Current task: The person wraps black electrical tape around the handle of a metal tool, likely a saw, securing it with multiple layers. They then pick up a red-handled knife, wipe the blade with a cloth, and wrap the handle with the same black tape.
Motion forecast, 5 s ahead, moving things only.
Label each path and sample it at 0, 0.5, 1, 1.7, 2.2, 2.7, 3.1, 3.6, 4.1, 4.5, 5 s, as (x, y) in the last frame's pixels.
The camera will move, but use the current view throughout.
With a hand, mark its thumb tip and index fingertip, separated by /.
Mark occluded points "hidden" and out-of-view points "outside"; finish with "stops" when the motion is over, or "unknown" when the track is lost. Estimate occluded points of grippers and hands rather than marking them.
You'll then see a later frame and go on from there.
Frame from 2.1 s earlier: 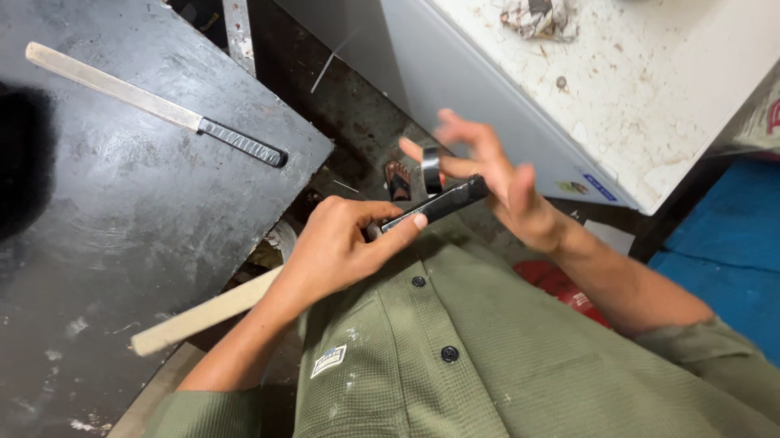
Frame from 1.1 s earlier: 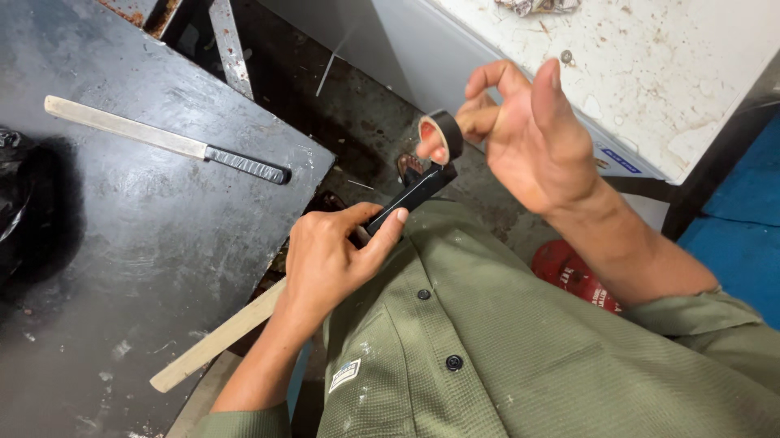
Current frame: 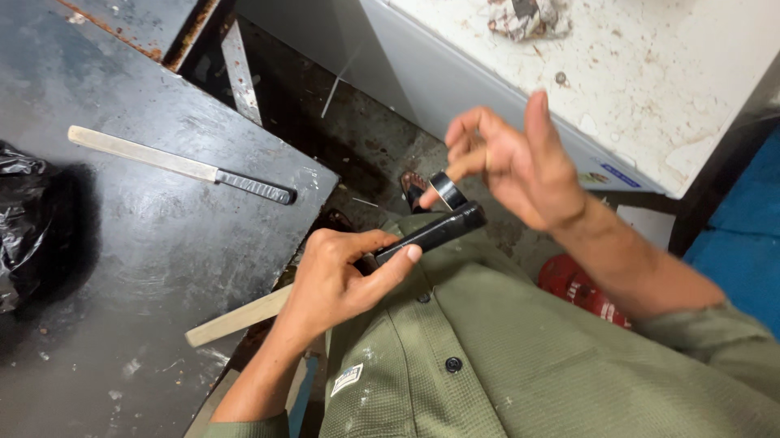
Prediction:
long serrated knife with black handle: (280, 301) (255, 307) (260, 313) (253, 325) (269, 336) (266, 328) (258, 337) (260, 323) (264, 322) (269, 320) (276, 333)
roll of black electrical tape: (447, 191) (420, 179) (416, 188) (391, 191) (374, 159) (367, 179) (400, 204) (380, 198) (378, 191) (386, 185) (385, 199)
left hand: (411, 251)/(402, 246) (391, 231)/(370, 226) (359, 206)/(348, 212) (390, 241)/(362, 246) (387, 221)/(364, 238) (339, 193)/(329, 210) (354, 233)/(354, 230) (374, 244)/(362, 244) (374, 234)/(365, 235) (398, 244)/(371, 221) (383, 246)/(379, 243)
right hand: (544, 93)/(446, 147) (525, 157)/(451, 136) (524, 146)/(443, 168) (402, 141)/(384, 137) (386, 168)/(396, 129) (395, 175)/(395, 162) (433, 131)/(403, 158) (379, 177)/(371, 144) (370, 167)/(365, 148) (383, 168)/(373, 142) (420, 214)/(403, 194)

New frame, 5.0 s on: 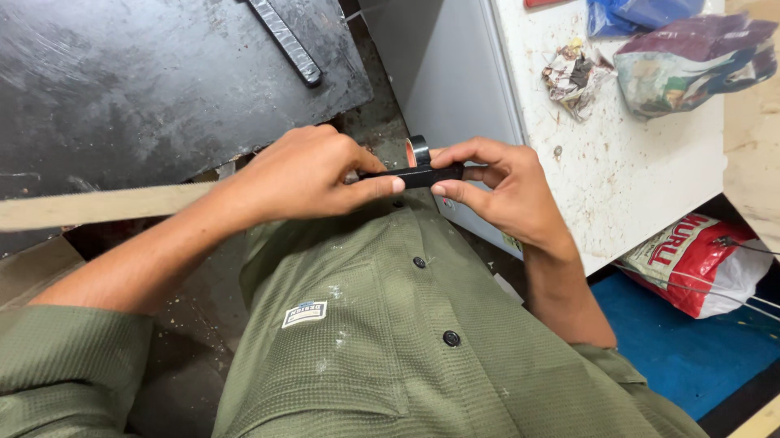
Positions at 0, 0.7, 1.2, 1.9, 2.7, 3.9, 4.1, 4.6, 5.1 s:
long serrated knife with black handle: (195, 197) (145, 184) (265, 197) (202, 189) (169, 228) (170, 201) (178, 197) (140, 244) (154, 209)
roll of black electrical tape: (418, 152) (422, 159) (439, 198) (425, 141) (454, 171) (421, 145) (430, 135) (456, 154) (455, 197)
left hand: (394, 193)/(376, 187) (394, 178)/(378, 204) (403, 166)/(390, 213) (406, 181)/(378, 182) (432, 145)/(420, 166) (417, 189)/(383, 193) (415, 181)/(384, 180) (429, 146)/(401, 182) (416, 191)/(411, 175)
right hand: (439, 190)/(437, 161) (458, 181)/(445, 153) (454, 178)/(450, 153) (434, 130)/(445, 111) (527, 154)/(471, 174) (564, 76)/(472, 121) (496, 114)/(483, 108) (502, 200)/(498, 194) (507, 152)/(484, 150)

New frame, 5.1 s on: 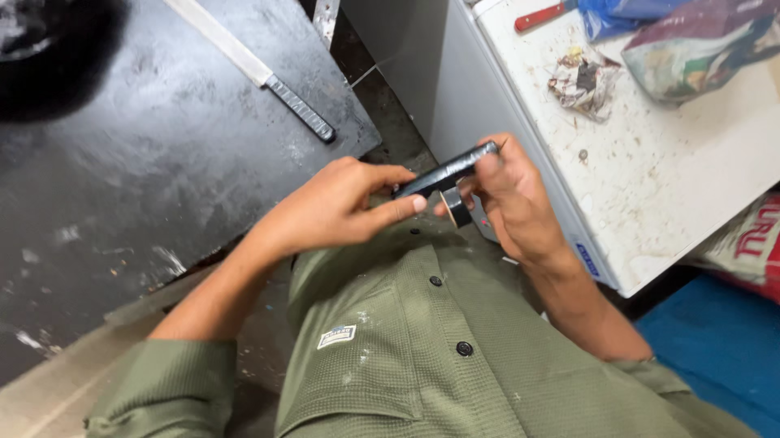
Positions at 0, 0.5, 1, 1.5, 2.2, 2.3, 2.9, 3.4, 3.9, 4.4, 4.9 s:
long serrated knife with black handle: (225, 258) (273, 66) (432, 77) (365, 98) (343, 105) (344, 107) (337, 28) outside outside (454, 63) (444, 74)
roll of black electrical tape: (456, 206) (453, 187) (448, 213) (481, 211) (471, 216) (470, 223) (444, 218) (416, 207) (445, 202) (484, 209) (501, 171)
left hand: (420, 208)/(418, 196) (376, 140)/(366, 130) (379, 58)/(373, 48) (380, 85)/(381, 64) (384, 88)/(379, 69) (387, 95)/(379, 74) (402, 117)/(394, 135) (416, 128)/(402, 126) (425, 131)/(409, 115) (435, 136)/(428, 119) (443, 110)/(432, 109)
right hand: (489, 158)/(472, 162) (475, 180)/(491, 168) (431, 147)/(402, 170) (453, 161)/(411, 177) (445, 155)/(416, 198) (450, 157)/(413, 198) (435, 160)/(398, 172) (439, 161)/(406, 158) (464, 180)/(442, 160) (508, 180)/(485, 160) (517, 197)/(521, 154)

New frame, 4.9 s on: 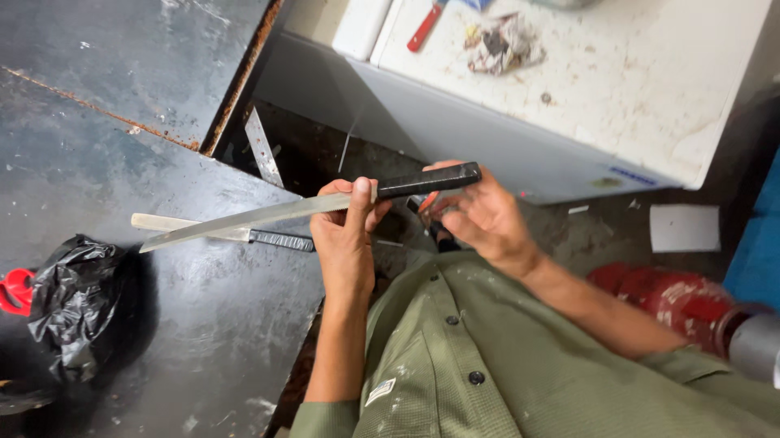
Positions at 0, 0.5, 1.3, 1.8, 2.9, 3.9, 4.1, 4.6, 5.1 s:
long serrated knife with black handle: (307, 207) (300, 245) (268, 295) (274, 309) (207, 226) (166, 357) stops
roll of black electrical tape: (429, 202) (414, 218) (395, 217) (407, 226) (448, 252) (473, 163) (500, 183) (496, 153) (468, 150)
red-handled knife: (440, 5) (440, 5) (440, 5) (440, 5) (440, 5) (440, 5) (437, 10) (448, 19) (434, 89)
left hand: (360, 184)/(355, 185) (371, 228)/(381, 244) (366, 227)/(357, 210) (375, 214)/(358, 225) (243, 196)/(250, 209) (389, 94)/(372, 84) (408, 77)/(397, 61) (411, 97)/(400, 91) (434, 162)/(435, 174)
right hand: (450, 217)/(438, 171) (409, 207)/(410, 191) (396, 222)/(389, 197) (393, 203)/(391, 201) (421, 232)/(425, 247) (481, 145)/(467, 154) (506, 166)/(493, 176) (501, 135)/(488, 145) (482, 149)/(458, 138)

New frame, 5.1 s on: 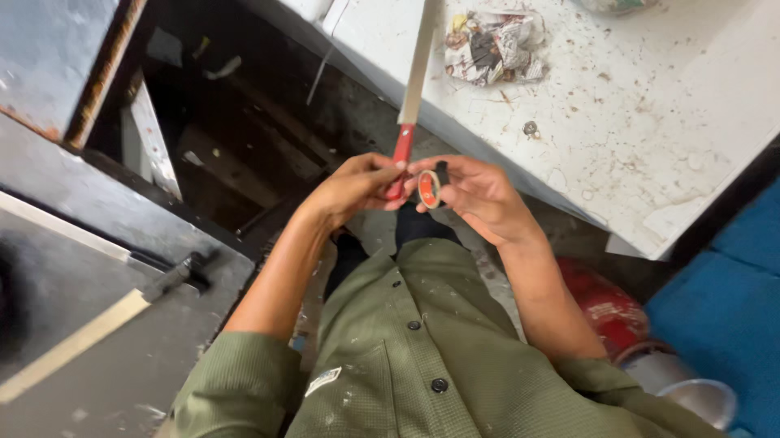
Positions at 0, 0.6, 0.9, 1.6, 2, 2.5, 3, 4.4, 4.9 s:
roll of black electrical tape: (431, 186) (436, 330) (379, 362) outside (242, 429) (288, 352) (527, 90) (534, 237) (534, 237)
red-handled knife: (414, 85) (215, 192) (49, 301) outside (113, 426) (213, 361) (183, 351) (209, 203) (186, 255)
crumpled newspaper: (494, 47) (494, 47) (494, 47) (494, 47) (494, 47) (494, 47) (494, 47) (247, 214) (243, 172)
left hand: (399, 164)/(400, 171) (320, 278)/(329, 218) (202, 360)/(209, 315) outside/(140, 433) outside/(107, 427) (212, 396)/(214, 357) (186, 319)/(218, 309) (187, 219)/(219, 210) (180, 332)/(153, 301)
right hand: (446, 193)/(425, 165) (456, 371)/(400, 265) (386, 412)/(318, 338) outside (218, 421)/outside (264, 333)/(228, 353) (488, 81)/(505, 57) (222, 276)/(205, 227) (189, 194)/(191, 151)

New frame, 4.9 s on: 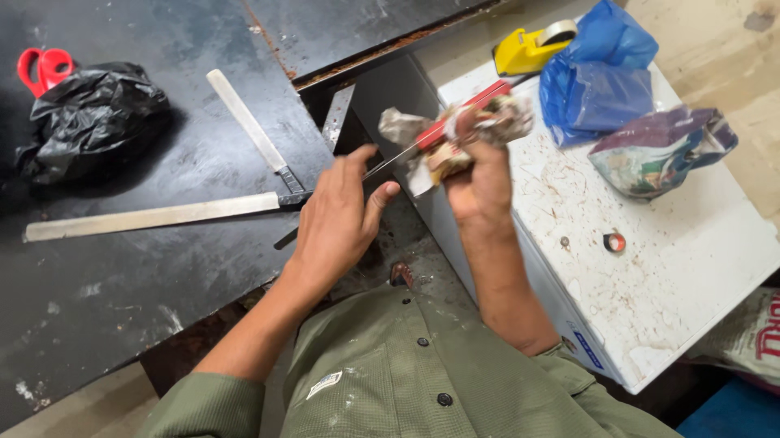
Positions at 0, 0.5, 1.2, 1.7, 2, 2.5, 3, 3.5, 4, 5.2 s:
red-handled knife: (392, 159) (400, 185) (394, 200) (405, 199) (409, 205) (412, 207) (402, 211) (355, 220) (316, 200) (395, 227)
crumpled newspaper: (457, 139) (439, 159) (476, 145) (487, 180) (493, 198) (490, 171) (452, 186) (526, 132) (350, 168) (254, 81)
left hand: (396, 184)/(373, 164) (390, 199)/(365, 225) (389, 213)/(359, 242) (395, 221)/(348, 249) (395, 226)/(344, 252) (397, 228)/(353, 254) (400, 224)/(364, 255) (339, 225)/(327, 277) (301, 204)/(316, 261) (394, 240)/(355, 247)
right hand: (470, 116)/(463, 107) (442, 135)/(449, 127) (485, 112)/(480, 106) (500, 149)/(503, 140) (514, 173)/(499, 155) (510, 148)/(495, 141) (457, 162)/(445, 155) (549, 101)/(532, 97) (333, 158)/(323, 149) (460, 201)/(450, 202)

